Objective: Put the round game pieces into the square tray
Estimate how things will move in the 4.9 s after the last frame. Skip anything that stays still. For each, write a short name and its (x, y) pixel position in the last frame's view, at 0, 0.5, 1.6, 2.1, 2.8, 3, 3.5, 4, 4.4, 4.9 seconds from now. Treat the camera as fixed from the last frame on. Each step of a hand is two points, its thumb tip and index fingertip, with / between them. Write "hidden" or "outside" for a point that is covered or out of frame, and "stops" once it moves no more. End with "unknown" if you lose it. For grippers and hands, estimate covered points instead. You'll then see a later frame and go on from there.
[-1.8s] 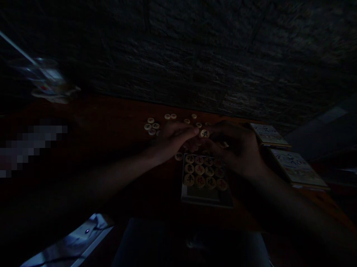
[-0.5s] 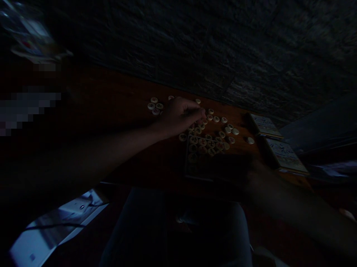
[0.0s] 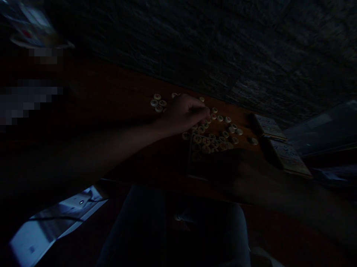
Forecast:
left hand: (209, 111)/(208, 121) (209, 111)/(209, 121) (210, 118)/(206, 128) (210, 118)/(205, 128) (208, 117)/(206, 125) (207, 116)/(206, 125) (206, 115)/(206, 123) (197, 103)/(199, 105) (198, 106)/(198, 107) (199, 108)/(200, 110)
right hand: (212, 174)/(196, 174) (216, 169)/(202, 174) (212, 170)/(202, 176) (214, 169)/(201, 177) (212, 169)/(201, 176) (210, 172)/(201, 178) (224, 159)/(209, 162) (242, 109)/(238, 109) (233, 136)/(222, 131) (226, 141)/(214, 139)

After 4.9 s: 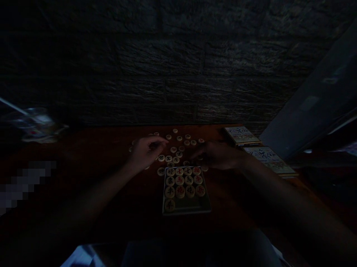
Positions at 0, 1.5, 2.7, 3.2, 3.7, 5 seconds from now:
left hand: (166, 143)/(169, 144) (180, 155)/(183, 148) (179, 152)/(182, 147) (182, 154)/(184, 148) (180, 152)/(184, 147) (183, 156)/(184, 145)
right hand: (197, 165)/(187, 165) (178, 152)/(179, 155) (179, 152)/(178, 151) (180, 152)/(179, 152) (184, 151)/(183, 151) (178, 153)/(178, 151)

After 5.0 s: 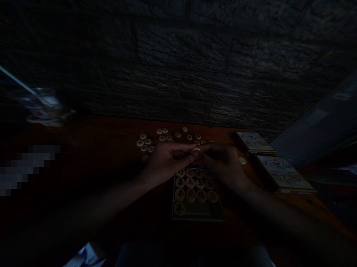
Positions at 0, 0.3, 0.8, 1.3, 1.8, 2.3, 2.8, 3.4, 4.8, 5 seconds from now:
left hand: (198, 158)/(199, 145) (197, 155)/(196, 142) (196, 152)/(198, 144) (198, 156)/(197, 145) (196, 152)/(198, 145) (198, 156)/(198, 149) (197, 157)/(196, 150) (198, 156)/(198, 145) (195, 152)/(198, 149) (195, 151)/(196, 148)

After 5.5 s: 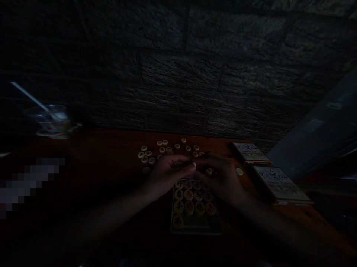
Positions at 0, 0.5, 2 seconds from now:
left hand: (197, 167)/(197, 163) (198, 167)/(198, 162) (198, 170)/(200, 171)

